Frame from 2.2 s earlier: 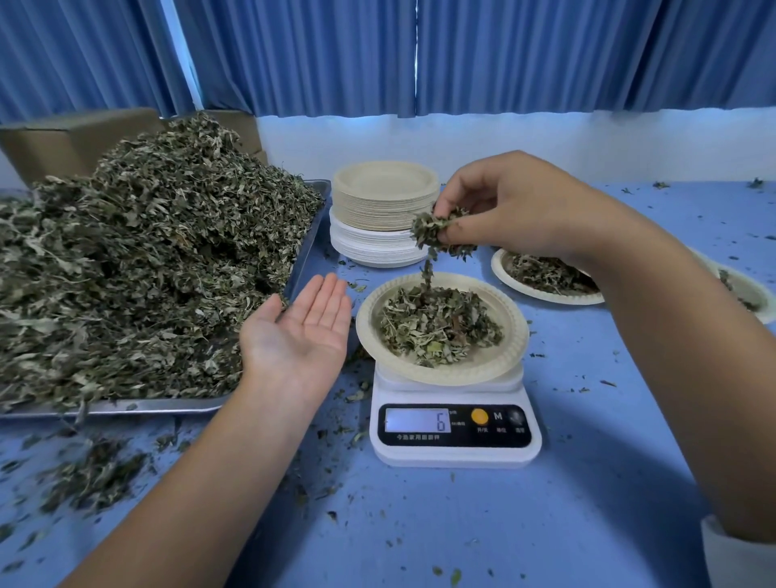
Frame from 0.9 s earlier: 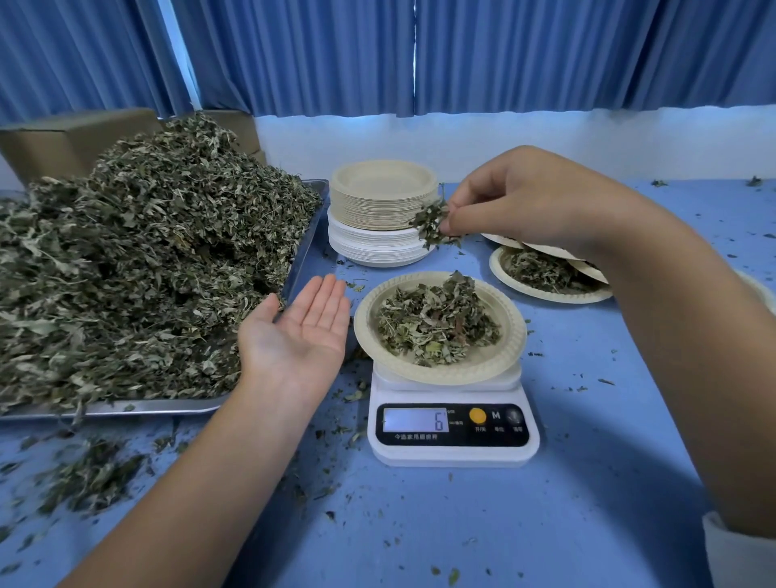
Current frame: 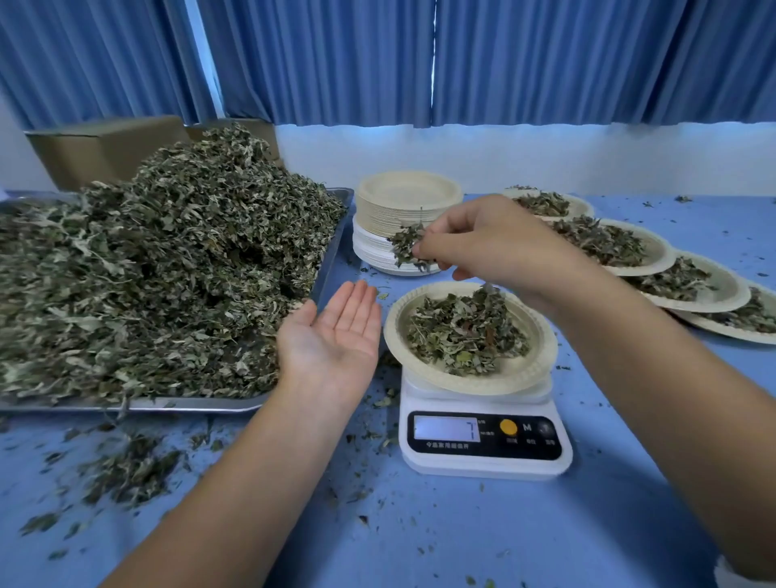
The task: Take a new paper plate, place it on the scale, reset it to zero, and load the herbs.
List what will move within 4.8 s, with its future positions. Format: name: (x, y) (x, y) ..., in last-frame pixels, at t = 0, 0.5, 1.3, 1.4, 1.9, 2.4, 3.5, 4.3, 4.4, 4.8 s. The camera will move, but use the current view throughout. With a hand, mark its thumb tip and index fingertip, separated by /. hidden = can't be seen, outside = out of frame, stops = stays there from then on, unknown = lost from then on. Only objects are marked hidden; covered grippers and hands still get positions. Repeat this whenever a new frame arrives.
pinch of dried herbs: hidden hidden hidden (470, 309) (458, 311) (477, 257) (395, 250) hidden hidden hidden
left hand: (320, 298)/(366, 286) (314, 292)/(342, 281) (324, 289)/(360, 287) stops
right hand: (411, 247)/(421, 261) (270, 274)/(271, 265) (456, 313)/(460, 298) (461, 315)/(459, 306) (444, 321)/(444, 305) (467, 258)/(468, 247) (385, 252)/(390, 244) (359, 270)/(347, 274) (395, 271)/(388, 274) (419, 350)/(399, 319)

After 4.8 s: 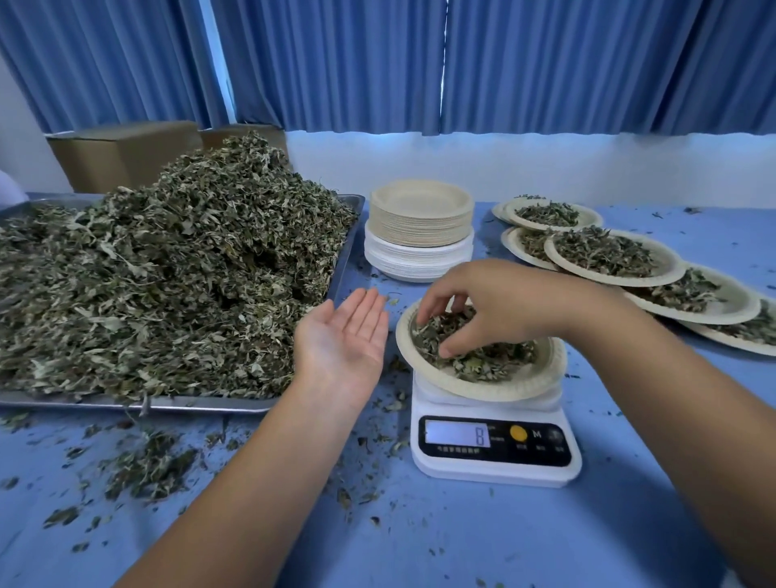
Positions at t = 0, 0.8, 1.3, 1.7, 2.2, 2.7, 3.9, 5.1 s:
pinch of dried herbs: (436, 335) (445, 274) (442, 279) (334, 277) hidden hidden hidden hidden
pinch of dried herbs: hidden hidden hidden hidden hidden (488, 313) (502, 286) (481, 313)
left hand: (337, 301)/(373, 293) (339, 301)/(379, 296) (340, 301)/(380, 296) (346, 313)/(384, 305) stops
right hand: (432, 355)/(412, 325) (439, 281)/(443, 264) (440, 291)/(445, 277) (321, 263)/(328, 252) (369, 278)/(357, 267) (480, 321)/(480, 304) (501, 282)/(496, 283) (470, 320)/(468, 303)

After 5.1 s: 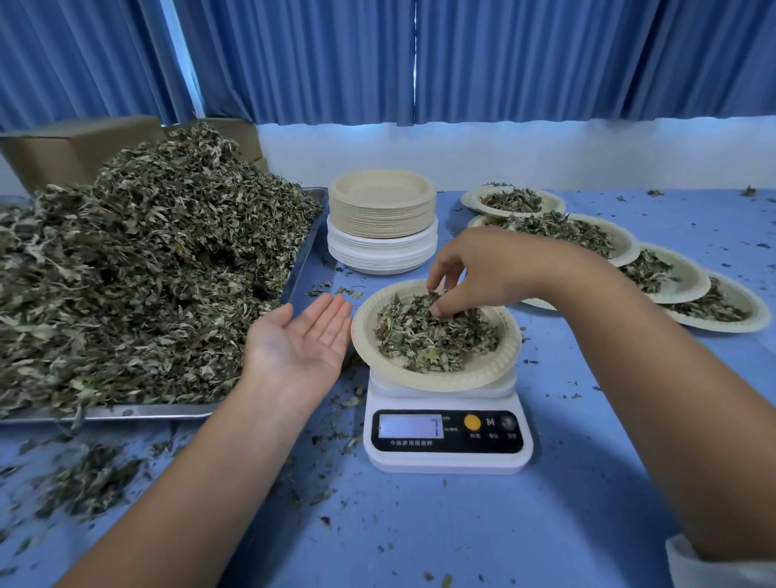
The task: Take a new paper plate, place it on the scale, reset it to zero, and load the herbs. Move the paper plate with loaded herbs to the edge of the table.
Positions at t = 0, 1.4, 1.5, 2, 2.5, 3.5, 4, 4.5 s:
beige paper plate: (436, 335) (436, 335) (436, 335) (436, 335) (437, 335) (543, 204) stops
pinch of dried herbs: (435, 303) (239, 274) hidden hidden hidden hidden hidden hidden
left hand: (300, 302)/(341, 296) (300, 305)/(337, 297) (302, 305)/(340, 297) (324, 303)/(346, 300) (369, 320)/(373, 319) (498, 196)/(494, 199) (492, 200)/(494, 208) (422, 187)/(426, 173)
right hand: (424, 311)/(424, 294) (231, 278)/(240, 247) (269, 268)/(272, 250) (448, 258)/(448, 264) (498, 303)/(494, 307) (603, 209)/(609, 203) (581, 185)/(600, 193) (438, 193)/(430, 176)

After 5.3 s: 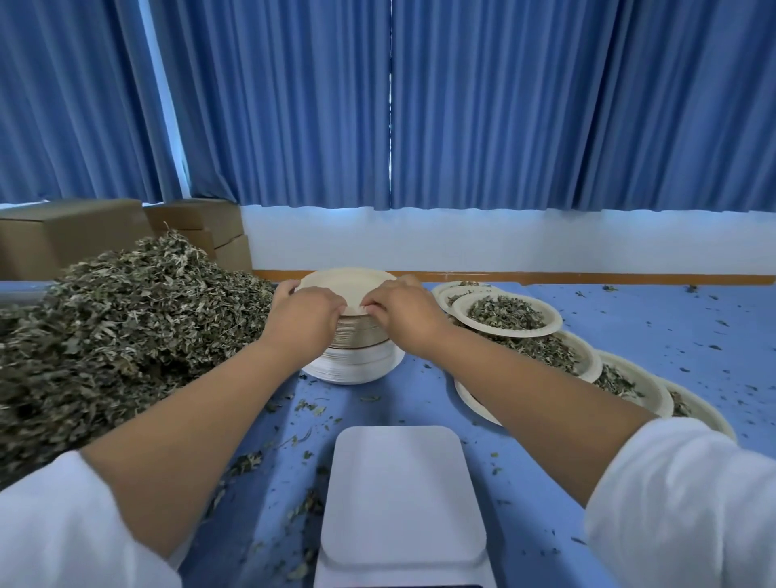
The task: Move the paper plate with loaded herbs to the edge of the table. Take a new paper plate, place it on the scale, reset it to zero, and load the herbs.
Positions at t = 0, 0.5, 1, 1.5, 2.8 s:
beige paper plate: (347, 290) (342, 289) (348, 311) (391, 420) (403, 472)
left hand: (331, 299)/(337, 316) (325, 291)/(329, 312) (338, 338)/(351, 339) (314, 421)/(327, 428) (319, 443)/(275, 499)
right hand: (369, 302)/(362, 305) (370, 300)/(364, 296) (400, 317)/(408, 322) (461, 418)/(440, 408) (476, 438)/(464, 423)

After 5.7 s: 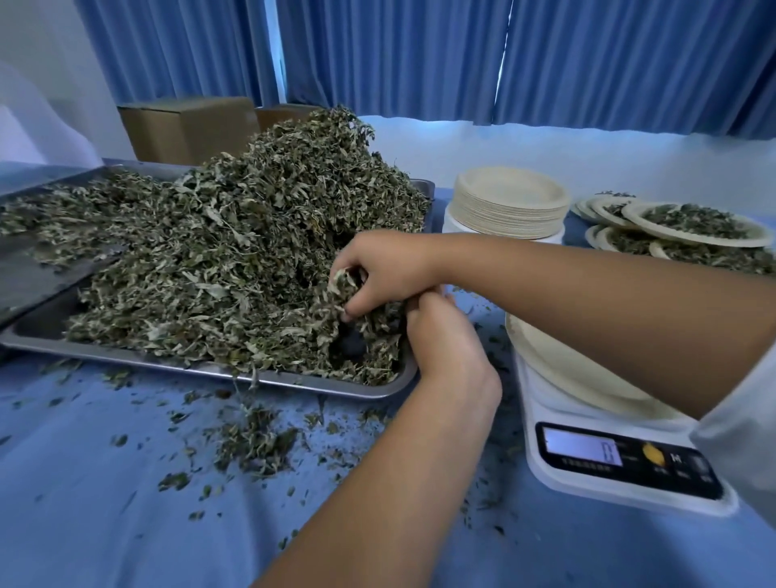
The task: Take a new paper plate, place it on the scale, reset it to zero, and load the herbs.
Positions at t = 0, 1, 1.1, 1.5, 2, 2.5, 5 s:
handful of dried herbs: (349, 291) (440, 190) (476, 191) (590, 285) (597, 344) (591, 353) (591, 353)
left hand: (433, 289)/(439, 266) (426, 287)/(468, 268) (429, 288)/(471, 269) (436, 290)/(480, 277) (440, 283)/(482, 278) (437, 284)/(478, 284) (418, 297)/(457, 277)
right hand: (338, 315)/(338, 294) (420, 205)/(437, 199) (458, 203)/(476, 201) (581, 299)/(590, 287) (594, 349)/(581, 315) (580, 339)/(585, 342) (364, 272)/(360, 255)

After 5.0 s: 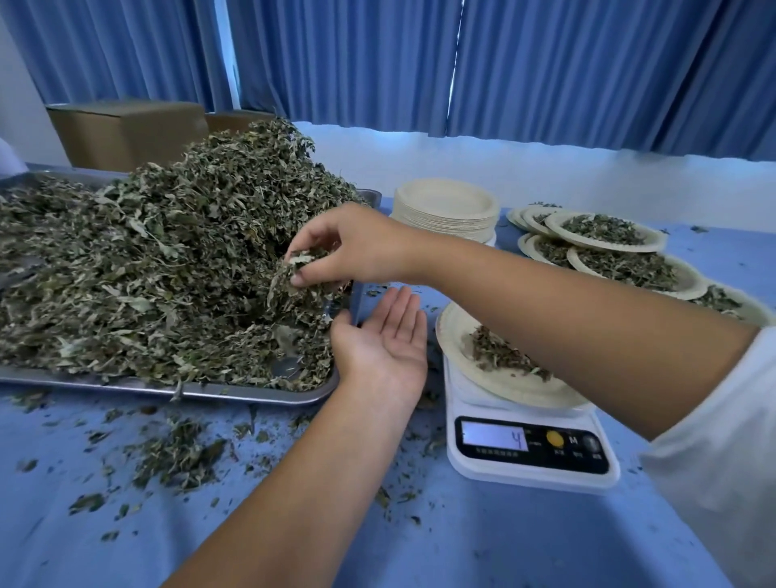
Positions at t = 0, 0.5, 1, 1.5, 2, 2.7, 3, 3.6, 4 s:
clump of dried herbs: (303, 276) (435, 240) (497, 323) (490, 339) (490, 339) (490, 339) (490, 339) hidden hidden
left hand: (352, 304)/(390, 285) (364, 300)/(406, 285) (365, 300)/(411, 289) (363, 300)/(412, 289) (364, 300)/(412, 288) (364, 303)/(412, 289) (362, 300)/(406, 289) (376, 294)/(391, 288) (370, 303)/(392, 287)
right hand: (293, 282)/(290, 265) (432, 246)/(427, 230) (508, 317)/(494, 312) (507, 329)/(508, 330) (500, 294)/(508, 306) (454, 283)/(454, 289) (351, 277)/(338, 285) (293, 339)/(270, 339) (315, 375)/(286, 346)

